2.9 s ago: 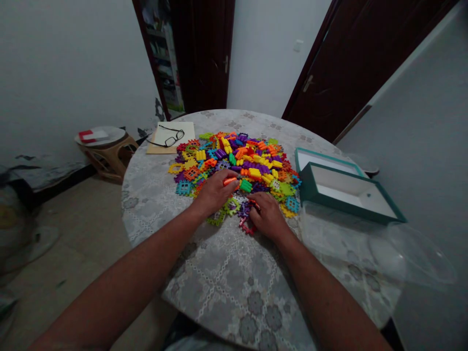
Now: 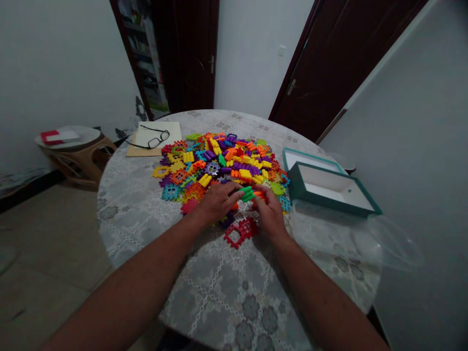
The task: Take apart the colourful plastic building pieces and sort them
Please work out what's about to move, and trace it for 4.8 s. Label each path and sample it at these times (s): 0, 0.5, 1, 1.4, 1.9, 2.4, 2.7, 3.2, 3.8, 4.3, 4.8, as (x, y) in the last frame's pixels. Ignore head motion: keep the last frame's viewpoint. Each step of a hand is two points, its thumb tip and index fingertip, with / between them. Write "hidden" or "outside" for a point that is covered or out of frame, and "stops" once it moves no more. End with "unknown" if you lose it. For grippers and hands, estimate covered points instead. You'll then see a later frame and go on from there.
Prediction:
orange ridged block: (234, 207) (234, 205) (235, 203) (248, 197) (295, 156) (301, 154) (291, 158) stops
green ridged block: (248, 194) (250, 200) (257, 204) (255, 206) (293, 172) hidden hidden hidden hidden hidden hidden
purple ridged block: hidden hidden hidden hidden (268, 213) (268, 213) (268, 213) (266, 211) (262, 213) (257, 216) (257, 220)
yellow ridged block: (205, 180) (205, 180) (205, 180) (205, 180) (205, 180) (205, 180) (205, 180) (205, 180) (205, 180) (209, 180) (207, 205)
left hand: (243, 193)/(245, 194) (238, 205)/(239, 203) (235, 205)/(232, 204) (243, 203)/(245, 198) (247, 222)/(249, 211) (246, 215)/(244, 214) (247, 213)/(246, 212) (244, 207)/(245, 206) (181, 163)/(183, 160) (210, 182)/(206, 182) (206, 208)/(208, 207)
right hand: (256, 198)/(253, 186) (248, 199)/(247, 197) (252, 197)/(250, 197) (243, 201)/(240, 200) (291, 159)/(289, 163) (306, 151)/(308, 153) (303, 149)/(303, 147) (265, 216)/(263, 209) (258, 215)/(257, 207) (256, 223)/(253, 219) (253, 217)/(252, 219)

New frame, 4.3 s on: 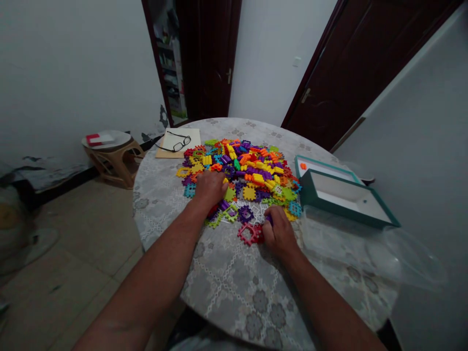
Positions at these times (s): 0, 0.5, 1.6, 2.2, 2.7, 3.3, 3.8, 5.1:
purple ridged block: (268, 217) (268, 221) (283, 212) (273, 213) (275, 231) (299, 189) (310, 168) (310, 168)
yellow ridged block: (225, 181) (223, 204) (242, 200) (259, 210) (263, 224) (320, 157) (303, 170) (303, 170)
left hand: (226, 183)/(222, 182) (222, 206)/(224, 205) (249, 204)/(253, 200) (265, 199)/(269, 195) (257, 196)/(264, 193) (256, 208)/(260, 211) (255, 208)/(257, 212) (246, 191)/(251, 191)
right hand: (267, 223)/(264, 219) (264, 218)/(264, 220) (275, 208)/(271, 207) (268, 210)/(266, 205) (267, 215)/(260, 215) (315, 149)/(319, 151) (316, 150)/(318, 151) (253, 242)/(253, 230)

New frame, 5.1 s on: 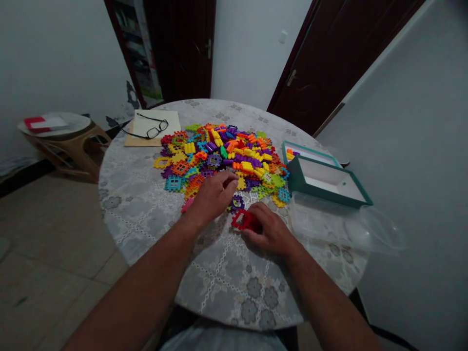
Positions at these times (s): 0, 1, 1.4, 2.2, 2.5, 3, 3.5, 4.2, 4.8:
red open frame tile: (240, 220) (244, 219) (242, 224) (245, 216) (242, 219) (241, 226) (233, 228) (229, 234) (229, 233)
red window tile: (250, 221) (246, 221) (244, 227) (248, 217) (246, 218) (240, 227) (232, 229) (229, 235) hidden
red solid square tile: (188, 206) (188, 206) (188, 206) (210, 209) (212, 205) (241, 225) (233, 226) stops
purple frame tile: (237, 203) (237, 203) (237, 203) (237, 203) (237, 203) (237, 203) (237, 203) (248, 206) (232, 221)
left hand: (235, 181)/(240, 181) (237, 222)/(240, 223) (235, 223)/(238, 223) (209, 215)/(210, 206) (213, 211)/(214, 204) (237, 216)/(234, 227) (229, 233)/(235, 227) (224, 234)/(231, 211) (222, 232)/(229, 214)
right hand: (243, 232)/(244, 220) (252, 216)/(247, 217) (240, 233)/(237, 218) (245, 221)/(247, 220) (244, 223)/(242, 217) (244, 229)/(238, 222) (246, 225)/(238, 211) (254, 214)/(249, 212) (240, 213)/(233, 206)

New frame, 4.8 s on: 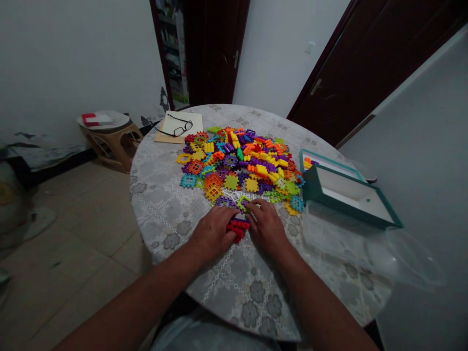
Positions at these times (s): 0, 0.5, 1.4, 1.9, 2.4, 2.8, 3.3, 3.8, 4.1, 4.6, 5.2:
red open frame tile: (238, 232) (236, 229) (236, 230) (236, 232) (237, 230) (240, 231) (244, 226) (248, 224) (337, 167) hidden hidden
red solid square tile: (238, 225) (237, 223) (236, 225) (237, 225) (237, 225) (241, 226) (244, 224) (248, 222) (339, 163) hidden hidden
lime green frame tile: (244, 204) (253, 210) (242, 217) (242, 215) (247, 218) (245, 218) (244, 218) (251, 217) hidden hidden hidden
left hand: (230, 230)/(239, 214) (230, 227)/(239, 213) (228, 230)/(239, 211) (231, 229)/(242, 209) (229, 229)/(240, 211) (232, 231)/(243, 210) (234, 231)/(247, 209) (236, 228)/(247, 208) (236, 227)/(245, 209) (234, 228)/(243, 216) (236, 230)/(243, 223)
right hand: (250, 214)/(244, 206) (260, 216)/(255, 215) (251, 223)/(246, 222) (252, 220)/(247, 218) (256, 222)/(253, 221) (255, 231)/(245, 218) (243, 232)/(240, 220) (252, 230)/(253, 222) (329, 174)/(335, 171) unknown

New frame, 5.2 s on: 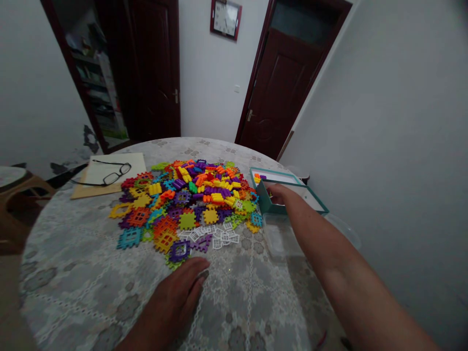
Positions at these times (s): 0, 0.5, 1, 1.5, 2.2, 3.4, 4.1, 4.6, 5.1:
purple window tile: (179, 251) (179, 251) (179, 251) (186, 254) (212, 242) (224, 239) (222, 247) (222, 245) (225, 241)
lime green lattice tile: (173, 262) (173, 262) (173, 262) (173, 262) (173, 262) (212, 238) (214, 246) (214, 247) (212, 242)
left hand: (202, 280)/(209, 266) (202, 279)/(208, 267) (195, 272)/(203, 264) (188, 266)/(188, 247) (199, 235)/(202, 232) (206, 237)/(207, 242) (213, 247)/(217, 247) (213, 248)/(218, 247) (209, 238)/(208, 245)
right hand: (258, 189)/(259, 191) (261, 193)/(262, 192) (271, 181)/(271, 181) (230, 243)/(222, 237) (222, 249)/(216, 245) (230, 243)/(223, 233) (228, 245)/(222, 239) (228, 245)/(224, 239) (231, 245)/(227, 244)

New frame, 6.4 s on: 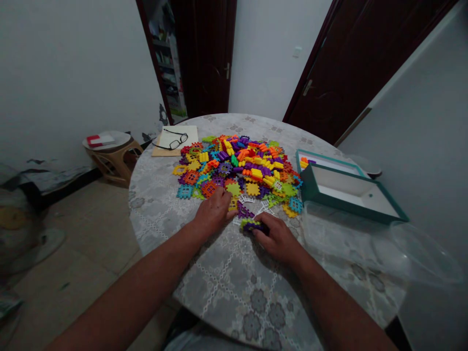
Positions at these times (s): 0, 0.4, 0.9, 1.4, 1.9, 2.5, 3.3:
yellow flat tile: (233, 204) (228, 200) (244, 215) (248, 218) (251, 220) (246, 224) (250, 216)
orange lattice tile: (216, 198) (216, 198) (216, 198) (216, 198) (216, 198) (215, 196) (238, 207)
left hand: (235, 212)/(232, 201) (228, 198)/(222, 201) (238, 222)/(238, 223) (237, 223)/(244, 222) (237, 225)/(244, 224) (218, 203)/(216, 192) (238, 216)/(245, 199)
right hand: (255, 231)/(253, 231) (255, 229)/(251, 225) (255, 228)/(251, 217) (255, 228)/(248, 217) (257, 228)/(251, 222) (250, 236)/(245, 230) (252, 228)/(249, 208)

